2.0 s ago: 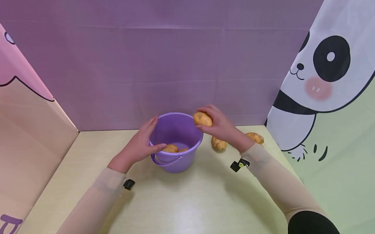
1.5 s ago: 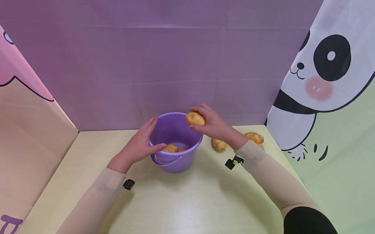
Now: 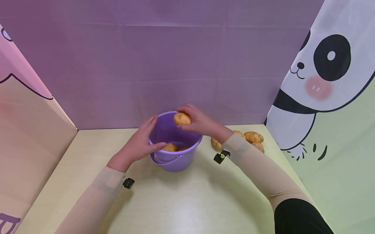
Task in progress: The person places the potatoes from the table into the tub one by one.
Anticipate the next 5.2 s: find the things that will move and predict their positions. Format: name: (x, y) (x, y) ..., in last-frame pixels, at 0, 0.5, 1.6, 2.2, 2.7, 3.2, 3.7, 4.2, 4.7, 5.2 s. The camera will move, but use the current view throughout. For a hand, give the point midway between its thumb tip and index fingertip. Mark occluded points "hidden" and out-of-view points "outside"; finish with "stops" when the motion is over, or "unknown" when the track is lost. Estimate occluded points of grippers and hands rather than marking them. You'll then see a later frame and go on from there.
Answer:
yellow-brown potato: (183, 119) (181, 120) (182, 140) stops
right hand: (172, 119) (171, 120) (175, 119) (197, 113) (206, 118) (210, 122) (209, 129) (208, 132) stops

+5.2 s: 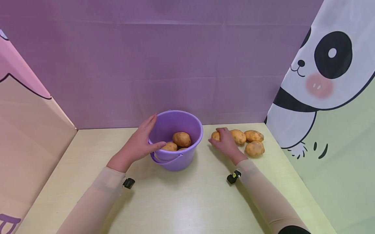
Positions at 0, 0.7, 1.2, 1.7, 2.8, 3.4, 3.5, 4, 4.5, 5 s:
yellow-brown potato: (217, 137) (216, 137) (216, 137) (216, 135) (215, 126) (214, 120) (213, 119) (209, 115) (202, 114) (196, 116)
right hand: (207, 134) (207, 135) (207, 134) (207, 132) (204, 124) (203, 119) (202, 118) (198, 115) (191, 114) (184, 115)

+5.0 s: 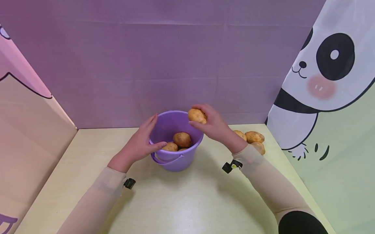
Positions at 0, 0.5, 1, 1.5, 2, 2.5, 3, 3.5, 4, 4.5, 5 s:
yellow-brown potato: (197, 116) (190, 119) (186, 122) (184, 124) (183, 126) (180, 143) stops
right hand: (185, 115) (179, 119) (175, 122) (173, 124) (172, 126) (172, 129) (173, 128) (182, 126) (202, 127) (221, 133) (236, 138)

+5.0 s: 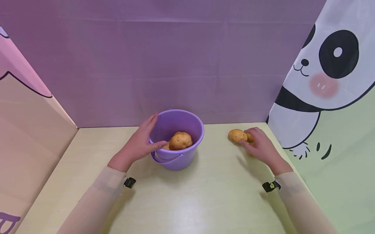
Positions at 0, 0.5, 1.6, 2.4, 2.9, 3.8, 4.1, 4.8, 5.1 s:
round yellow-brown potato: (257, 149) (257, 149) (254, 149) (252, 151) (252, 148) (242, 138) (239, 135) (226, 126) (219, 123)
right hand: (236, 138) (242, 143) (244, 147) (241, 150) (240, 147) (231, 138) (227, 135) (214, 127) (208, 125)

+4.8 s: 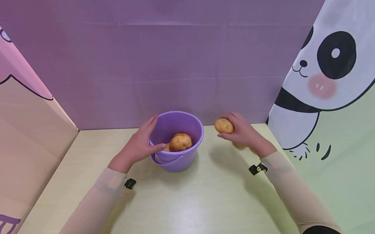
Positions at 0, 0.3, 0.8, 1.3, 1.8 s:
round yellow-brown potato: (224, 126) (218, 123) (206, 120) (193, 119) (182, 119)
right hand: (213, 128) (207, 126) (195, 123) (183, 122) (173, 122)

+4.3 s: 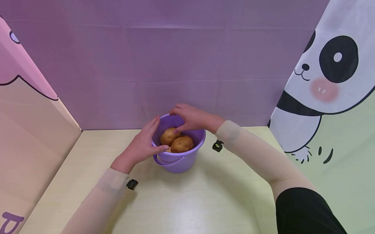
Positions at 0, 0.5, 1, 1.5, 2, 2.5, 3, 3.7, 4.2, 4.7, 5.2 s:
right hand: (168, 124) (184, 121) (208, 124) (227, 129) (241, 134) (247, 139) (248, 140) stops

